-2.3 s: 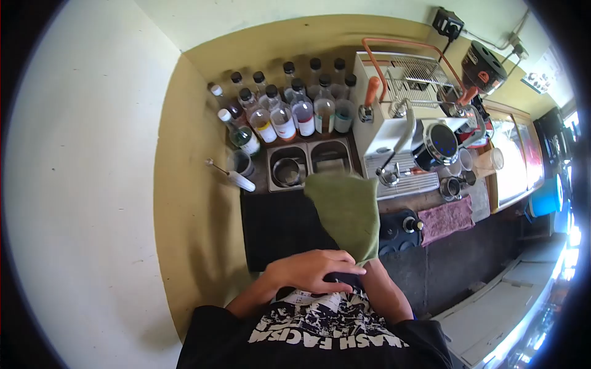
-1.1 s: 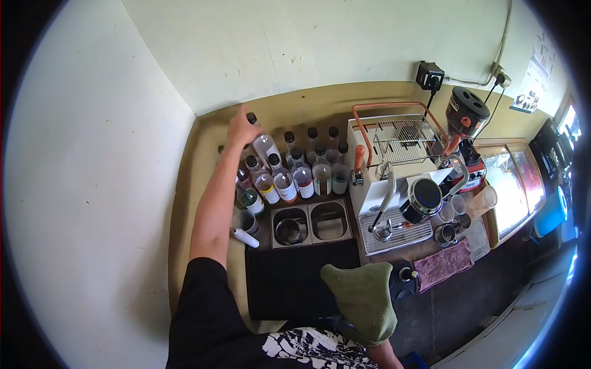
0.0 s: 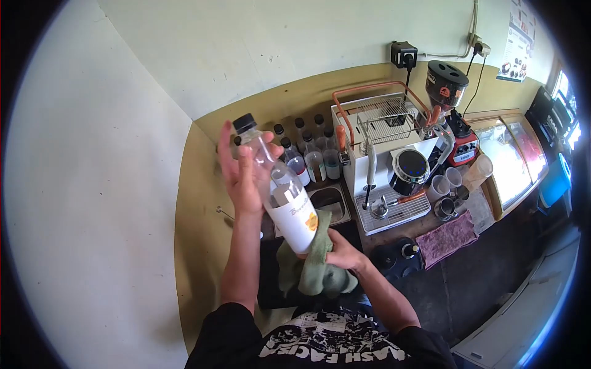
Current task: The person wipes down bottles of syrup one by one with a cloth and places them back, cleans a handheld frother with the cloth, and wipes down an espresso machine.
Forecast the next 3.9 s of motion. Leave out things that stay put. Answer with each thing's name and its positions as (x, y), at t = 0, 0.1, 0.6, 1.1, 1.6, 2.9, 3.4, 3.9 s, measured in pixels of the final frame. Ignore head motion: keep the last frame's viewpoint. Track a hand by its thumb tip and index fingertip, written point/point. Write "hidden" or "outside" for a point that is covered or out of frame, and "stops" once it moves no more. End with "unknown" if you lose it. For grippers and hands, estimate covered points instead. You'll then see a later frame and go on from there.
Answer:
green cloth: (316, 266) (326, 259) (336, 215) (331, 280) (333, 257) (352, 217) (364, 230) (356, 237)
nearly empty clear syrup bottle with black cap: (283, 196) (295, 196) (311, 199) (277, 215) (264, 252) (306, 276) (328, 287) (304, 275)
left hand: (240, 149)/(229, 126) (260, 156)/(242, 140) (321, 204)/(315, 185) (217, 180)/(242, 153) (230, 211)/(266, 186) (340, 265)/(344, 242) (348, 288)/(345, 269) (315, 238)/(327, 230)
right hand: (311, 256)/(308, 226) (317, 255)/(316, 222) (313, 234)/(323, 195) (330, 274)/(317, 243) (361, 226)/(335, 225) (356, 252)/(355, 237) (353, 224)/(357, 206) (342, 241)/(341, 224)

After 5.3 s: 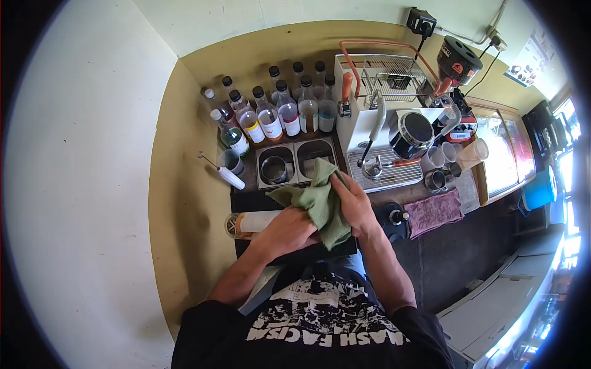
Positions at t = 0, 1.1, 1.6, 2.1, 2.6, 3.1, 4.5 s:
green cloth: (319, 201) (336, 187) (304, 202) (353, 188) (359, 218) (356, 228) (341, 205)
nearly empty clear syrup bottle with black cap: (266, 223) (318, 222) (293, 243) (304, 209) (222, 94) (254, 69) (254, 92)
left hand: (318, 239)/(327, 217) (328, 228)/(330, 208) (319, 230)/(321, 202) (318, 217)/(313, 199) (197, 74)/(192, 67) (250, 48)/(238, 46) (331, 178)/(327, 162)
right hand: (333, 176)/(320, 176) (356, 163)/(345, 162) (318, 193)/(317, 184) (369, 161)/(351, 160) (377, 195)/(358, 195) (372, 213)/(355, 211) (356, 196)/(343, 191)

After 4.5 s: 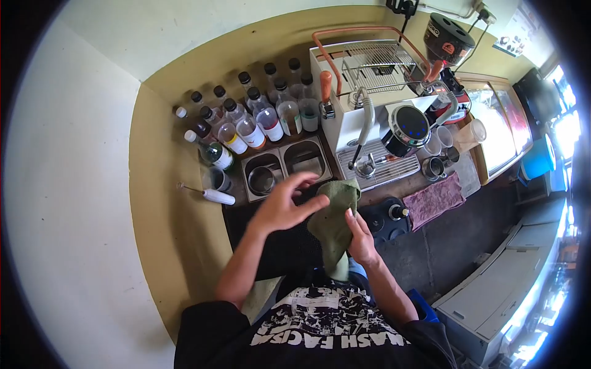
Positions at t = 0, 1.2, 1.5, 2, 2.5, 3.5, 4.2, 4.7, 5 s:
green cloth: (334, 221) (339, 203) (331, 213) (352, 238) (369, 237) (360, 215) (320, 268) (325, 267) (323, 276)
orange syrup bottle with black cap: (205, 108) (205, 108) (205, 108) (205, 108) (203, 107) (141, 113) (278, 261) (304, 264) (265, 259)
left hand: (320, 197)/(313, 179) (344, 250)/(358, 240) (325, 248)/(333, 234) (198, 99)/(184, 104) (206, 101)/(199, 104) (75, 125)/(84, 95) (215, 247)/(221, 207) (279, 267)/(279, 223) (182, 245)/(200, 205)
right hand: (350, 211)/(335, 205) (329, 215)/(323, 197) (326, 214)/(325, 193) (334, 243)/(342, 212) (348, 239)/(354, 208) (331, 223)/(331, 192) (303, 273)/(292, 241) (308, 278)/(301, 233) (313, 281)/(295, 247)

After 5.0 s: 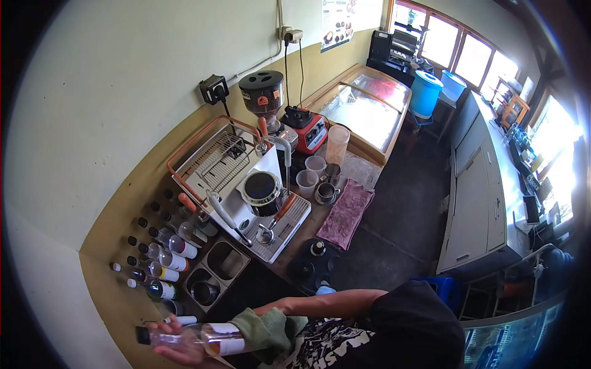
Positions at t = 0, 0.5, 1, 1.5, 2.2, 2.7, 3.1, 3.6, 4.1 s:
green cloth: (268, 332) (249, 323) (245, 329) (265, 339) (248, 325) (253, 311) (218, 318) (235, 323) (239, 305)
orange syrup bottle with black cap: (205, 338) (222, 328) (210, 337) (208, 341) (195, 336) (213, 343) (242, 347) stops
left hand: (151, 348)/(149, 321) (203, 341)/(197, 315) (180, 353)/(174, 323) (157, 355)/(156, 328) (175, 339)/(160, 331) (184, 346)/(175, 331) (243, 329)/(234, 319) (256, 326)/(244, 312) (257, 335)/(247, 319)
right hand: (261, 339)/(233, 323) (248, 337)/(221, 312) (250, 350)/(222, 329) (254, 345)/(228, 340) (248, 341)/(227, 322) (239, 312)/(232, 302) (227, 333)/(208, 320) (222, 311)/(219, 308) (250, 318)/(227, 306)

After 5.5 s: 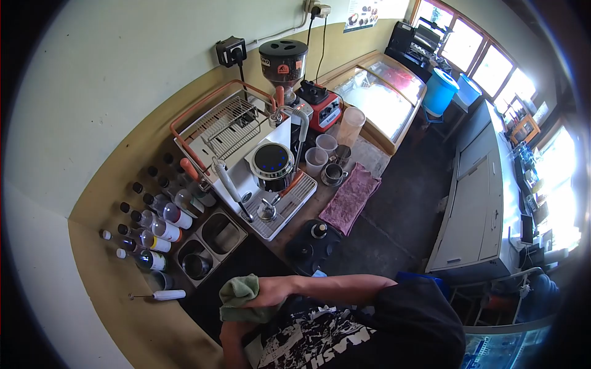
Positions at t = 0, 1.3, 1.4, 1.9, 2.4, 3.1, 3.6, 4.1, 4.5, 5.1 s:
green cloth: (242, 298) (248, 265) (250, 270) (257, 278) (257, 292) (265, 294) (260, 289) (259, 290) (257, 292) (267, 293)
orange syrup bottle with black cap: hidden (247, 311) (247, 309) (156, 321) (60, 257) (109, 222) (123, 223) (121, 230) stops
left hand: (260, 310)/(253, 296) (257, 310)/(253, 305) (255, 310)/(251, 305) (148, 316)/(139, 316) (31, 248)/(38, 257) (87, 201)/(84, 207) (122, 220)/(117, 216) (120, 228)/(121, 224) (100, 233)/(93, 217) (113, 236)/(99, 232)
right hand: (238, 309)/(225, 301) (249, 269)/(236, 258) (255, 273)/(241, 261) (256, 270)/(246, 269) (255, 282)/(247, 284) (260, 286)/(254, 290) (257, 282)/(251, 285) (255, 283)/(250, 287) (255, 286)/(249, 289) (266, 285)/(259, 287)

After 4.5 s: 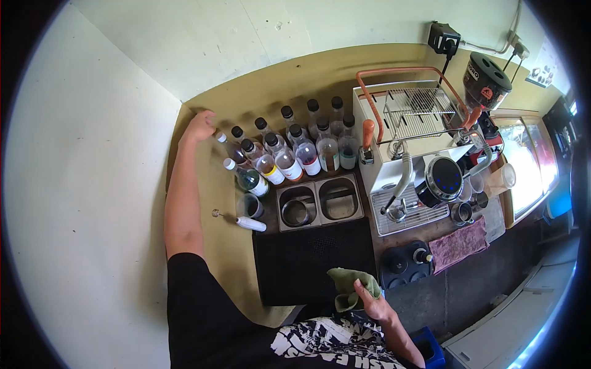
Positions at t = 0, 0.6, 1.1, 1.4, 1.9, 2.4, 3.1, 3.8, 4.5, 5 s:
green cloth: (351, 287) (358, 292) (355, 294) (352, 290) (368, 271) (340, 310) (343, 293) (341, 295) (327, 323) (331, 306)
red syrup bottle with white cap: (235, 152) (237, 154) (231, 149) (209, 130) (209, 201) (304, 289) (311, 296) (334, 302) (328, 308) (324, 313)
left hand: (216, 133)/(215, 114) (228, 141)/(213, 130) (217, 132)/(205, 123) (184, 105)/(166, 102) (121, 164)/(100, 148) (280, 292)/(246, 256) (293, 288)/(268, 272) (312, 308)/(296, 282) (343, 319)/(346, 307) (330, 329)/(325, 318)
right hand: (355, 282)/(344, 278) (364, 288)/(352, 282) (362, 288)/(350, 285) (364, 285)/(348, 279) (393, 285)/(362, 259) (330, 351)/(323, 304) (337, 310)/(328, 285) (325, 313)/(336, 275) (318, 313)/(318, 283) (317, 322)/(315, 286)

